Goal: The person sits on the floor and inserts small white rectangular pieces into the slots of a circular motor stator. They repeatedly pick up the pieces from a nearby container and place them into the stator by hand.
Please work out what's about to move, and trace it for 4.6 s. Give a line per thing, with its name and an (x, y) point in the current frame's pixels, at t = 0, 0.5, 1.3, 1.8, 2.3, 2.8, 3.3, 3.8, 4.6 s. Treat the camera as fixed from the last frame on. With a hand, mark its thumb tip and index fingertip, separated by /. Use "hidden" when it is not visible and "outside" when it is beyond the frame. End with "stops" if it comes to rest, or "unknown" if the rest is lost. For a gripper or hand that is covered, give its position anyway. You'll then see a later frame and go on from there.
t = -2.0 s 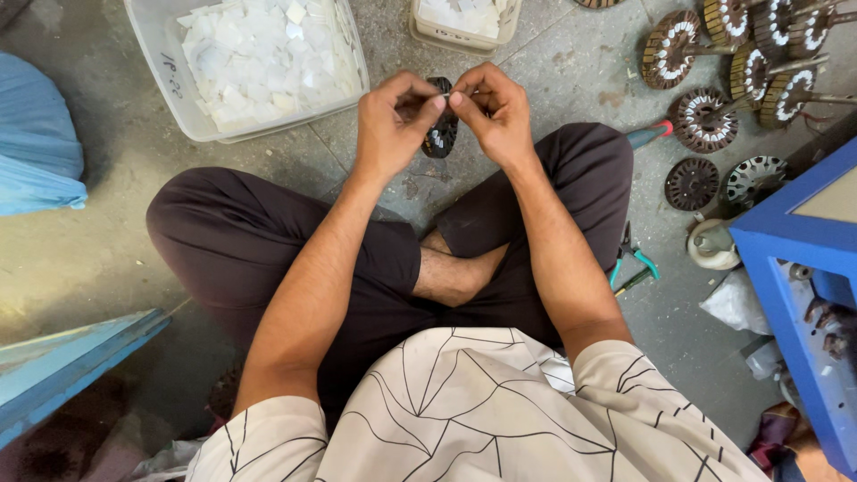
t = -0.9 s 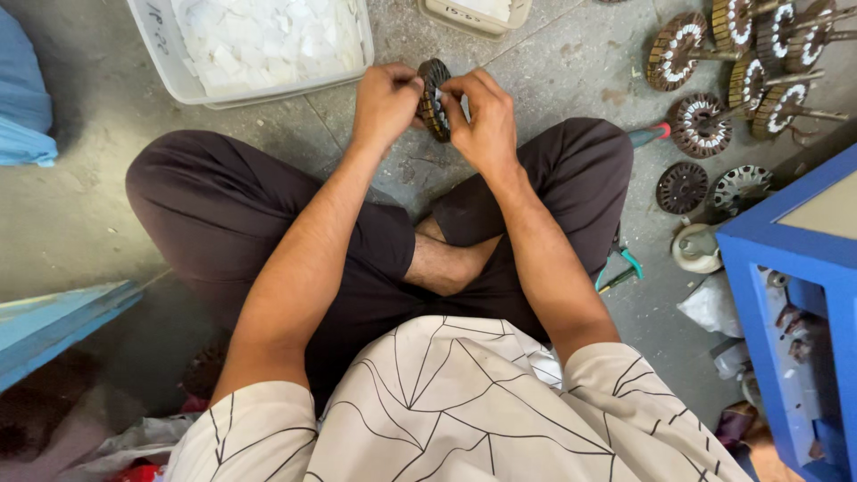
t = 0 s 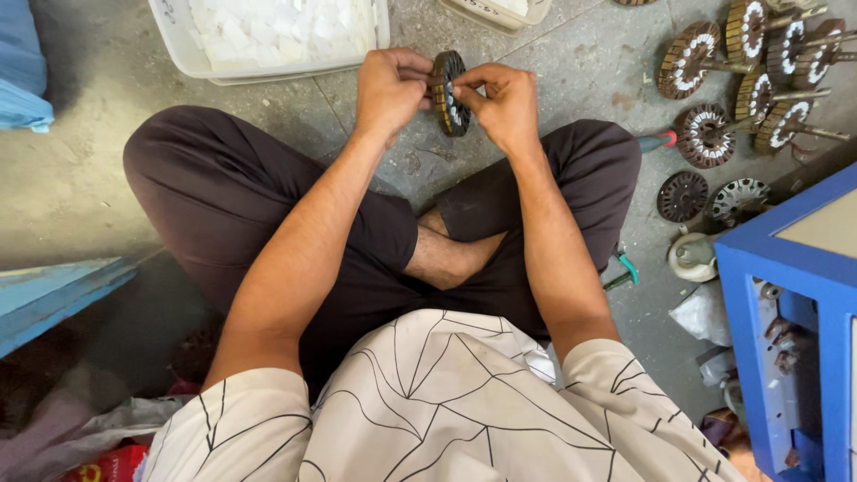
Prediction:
small white rectangular piece: hidden hidden (451, 68) (463, 65) (454, 84) (457, 69) (448, 87) hidden hidden
left hand: (423, 82)/(433, 64) (454, 87)/(464, 62) (442, 67)/(440, 54) (456, 70)/(452, 66) (449, 83)/(444, 83) (431, 72)/(433, 41) (431, 94)/(427, 60) (465, 80)/(449, 58) (463, 47)/(443, 15)
right hand: (458, 90)/(461, 82) (511, 41)/(465, 59) (462, 81)/(467, 65) (474, 65)/(477, 57) (462, 83)/(470, 82) (463, 76)/(464, 61) (457, 85)/(454, 78) (476, 83)/(482, 56) (479, 48)/(479, 55)

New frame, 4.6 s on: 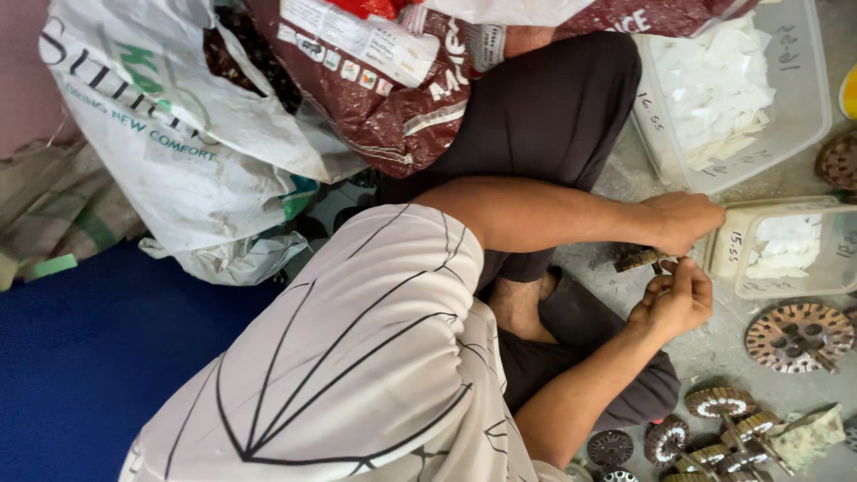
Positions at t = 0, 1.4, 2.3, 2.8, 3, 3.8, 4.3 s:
dark slotted motor stator with shaft: (645, 258) (662, 278) (667, 283) (648, 260) (663, 259) (650, 254) (654, 257)
small white rectangular piece: hidden (701, 277) (687, 277) (679, 270) (680, 264) (666, 257) (665, 259)
left hand: (695, 253)/(715, 228) (693, 273)/(696, 268) (687, 276)/(696, 275) (666, 250)/(672, 236) (669, 240)/(676, 233) (657, 235)/(663, 230) (657, 231)/(679, 232)
right hand: (693, 263)/(683, 263) (709, 287)/(706, 284) (684, 279)/(694, 274) (678, 276)/(689, 273) (680, 270)/(692, 268) (664, 267)/(676, 266) (678, 263)/(678, 259)

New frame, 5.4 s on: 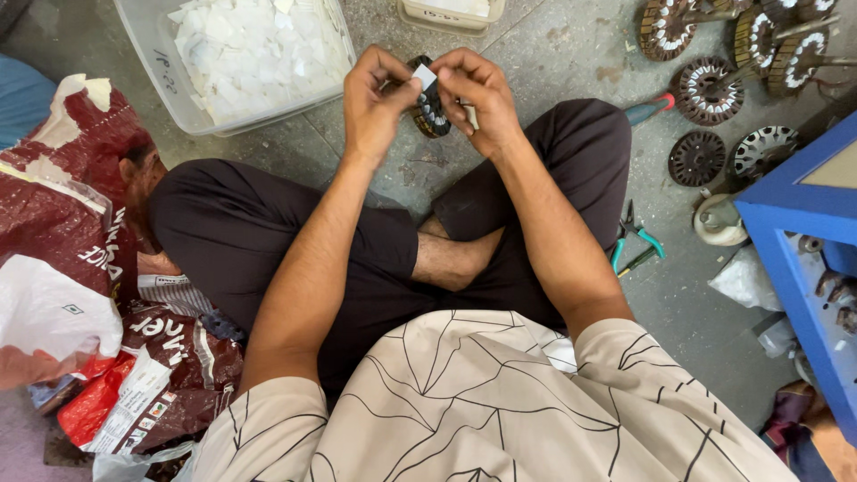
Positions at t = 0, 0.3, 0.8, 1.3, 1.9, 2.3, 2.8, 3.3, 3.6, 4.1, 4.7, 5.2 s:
small white rectangular piece: (423, 76) (426, 75) (434, 79) (433, 82) (421, 86) (423, 87) (426, 90) (428, 92) (424, 97) hidden hidden hidden
left hand: (421, 84)/(410, 79) (422, 83)/(410, 82) (426, 81)/(424, 83) (423, 91)/(421, 82) (411, 91)/(408, 85) (405, 89)/(403, 76) (405, 90)/(403, 77) (402, 90)/(403, 77) (401, 102)/(402, 79) (437, 99)/(438, 74) (448, 113)/(442, 102) (453, 119)/(450, 107)
right hand: (447, 67)/(435, 75) (436, 78)/(435, 74) (438, 78)/(445, 81) (439, 83)/(436, 73) (433, 86)/(430, 76) (430, 96)/(428, 87) (435, 100)/(429, 91) (438, 94)/(438, 76) (430, 95)/(433, 89) (475, 42)/(427, 60) (475, 40)/(416, 64) (477, 42)/(417, 64)

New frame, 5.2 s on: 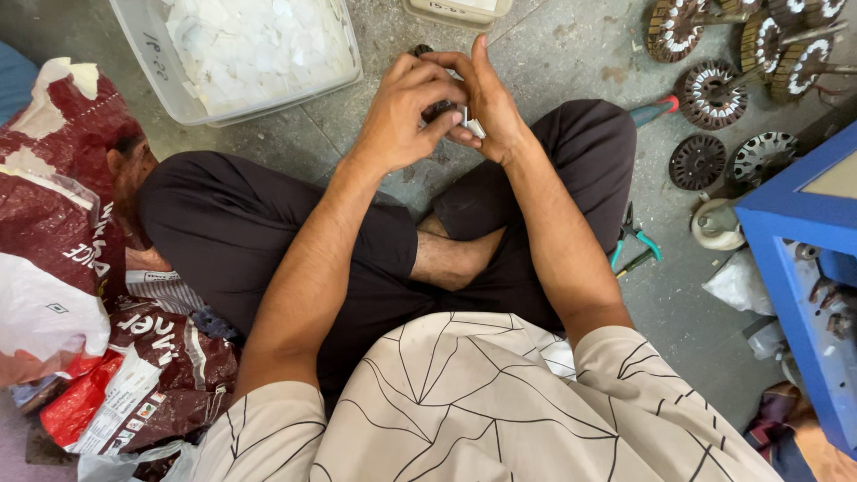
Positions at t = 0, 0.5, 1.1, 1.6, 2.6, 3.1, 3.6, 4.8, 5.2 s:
dark slotted motor stator with shaft: (433, 99) (431, 91) (436, 91) (434, 94) (427, 103) (431, 104) (439, 107) (435, 121) (433, 109)
small white rectangular piece: (462, 115) (421, 64) (438, 67) (434, 87) (430, 89) (426, 93) hidden hidden hidden
left hand: (458, 119)/(456, 106) (416, 61)/(414, 45) (431, 72)/(428, 69) (426, 89)/(424, 87) (417, 83)/(414, 78) (416, 88)/(408, 77) (462, 118)/(458, 105) (421, 88)/(419, 86) (428, 73)/(415, 68)
right hand: (488, 41)/(422, 61) (430, 86)/(433, 74) (447, 68)/(449, 64) (438, 85)/(437, 73) (439, 99)/(439, 76) (436, 97)/(436, 90) (502, 39)/(442, 48) (437, 86)/(437, 73) (448, 83)/(451, 69)

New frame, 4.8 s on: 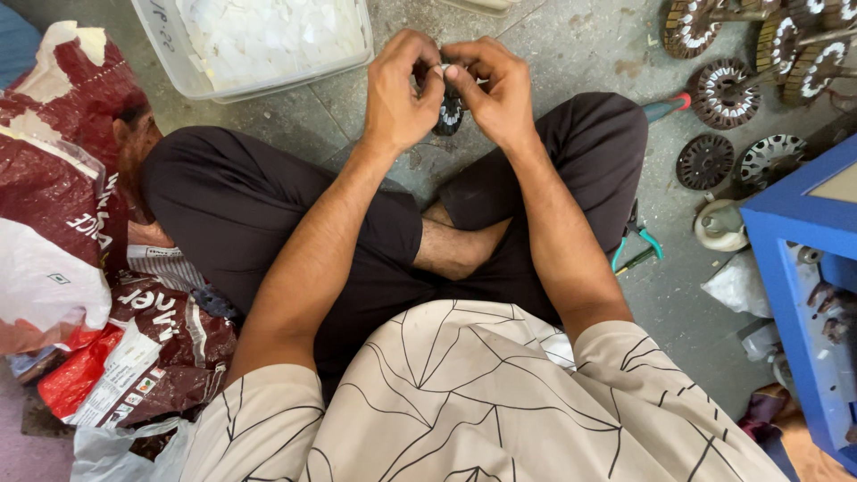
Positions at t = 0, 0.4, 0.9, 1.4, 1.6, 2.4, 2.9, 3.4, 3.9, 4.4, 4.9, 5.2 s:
dark slotted motor stator with shaft: (447, 104) (445, 92) (435, 79) (443, 82) (442, 82) (441, 83) (445, 83) (450, 82) (448, 81) (445, 77) (440, 86) (440, 88)
small white rectangular piece: hidden hidden hidden hidden hidden (484, 100) (446, 58) (454, 58) (446, 71) (454, 55) (451, 63) (449, 67)
left hand: (435, 70)/(434, 68) (443, 55)/(429, 50) (431, 64)/(424, 66) (429, 65)/(423, 60) (417, 76)/(419, 60) (475, 102)/(465, 96) (442, 58)/(429, 60) (450, 63)/(443, 55) (435, 71)/(433, 72) (422, 67)/(425, 41) (419, 74)/(421, 54) (420, 77)/(423, 56)
right hand: (451, 68)/(452, 54) (462, 67)/(466, 53) (451, 74)/(448, 68) (451, 72)/(453, 62) (448, 76)/(451, 70) (513, 19)/(448, 44) (466, 54)/(465, 49) (460, 58)/(466, 53) (449, 71)/(457, 70) (457, 61)/(458, 47) (453, 74)/(448, 69) (453, 77)/(449, 73)

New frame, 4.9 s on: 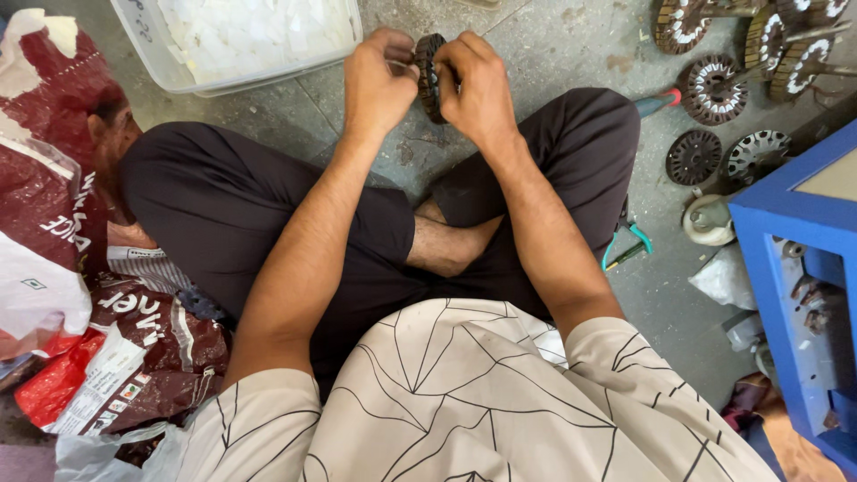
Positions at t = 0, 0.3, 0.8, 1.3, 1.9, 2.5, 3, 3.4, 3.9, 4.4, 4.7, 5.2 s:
dark slotted motor stator with shaft: (431, 79) (431, 81) (436, 81) (440, 87) (435, 69) (444, 81) (438, 72) (436, 73) (432, 87) (435, 84) (434, 85) (440, 95)
small white rectangular piece: hidden hidden hidden (464, 60) (435, 60) (449, 52) (437, 65) (444, 47) (440, 60) (437, 72) (434, 74) hidden
left hand: (410, 67)/(411, 46) (411, 70)/(414, 49) (413, 73)/(415, 54) (446, 70)/(446, 43) (426, 51)/(430, 24) (442, 55)/(435, 50) (430, 65)/(426, 65) (431, 68)/(419, 33) (423, 69)/(419, 51) (411, 73)/(412, 54) (406, 78)/(411, 57) (435, 68)/(437, 49)
right hand: (444, 67)/(440, 62) (444, 70)/(441, 66) (446, 69)/(448, 61) (458, 79)/(462, 17) (443, 73)/(448, 60) (458, 53)/(461, 49) (444, 66)/(444, 52) (448, 53)/(451, 42) (444, 65)/(447, 60) (443, 81)/(447, 59) (441, 76)/(444, 70) (451, 86)/(454, 35)

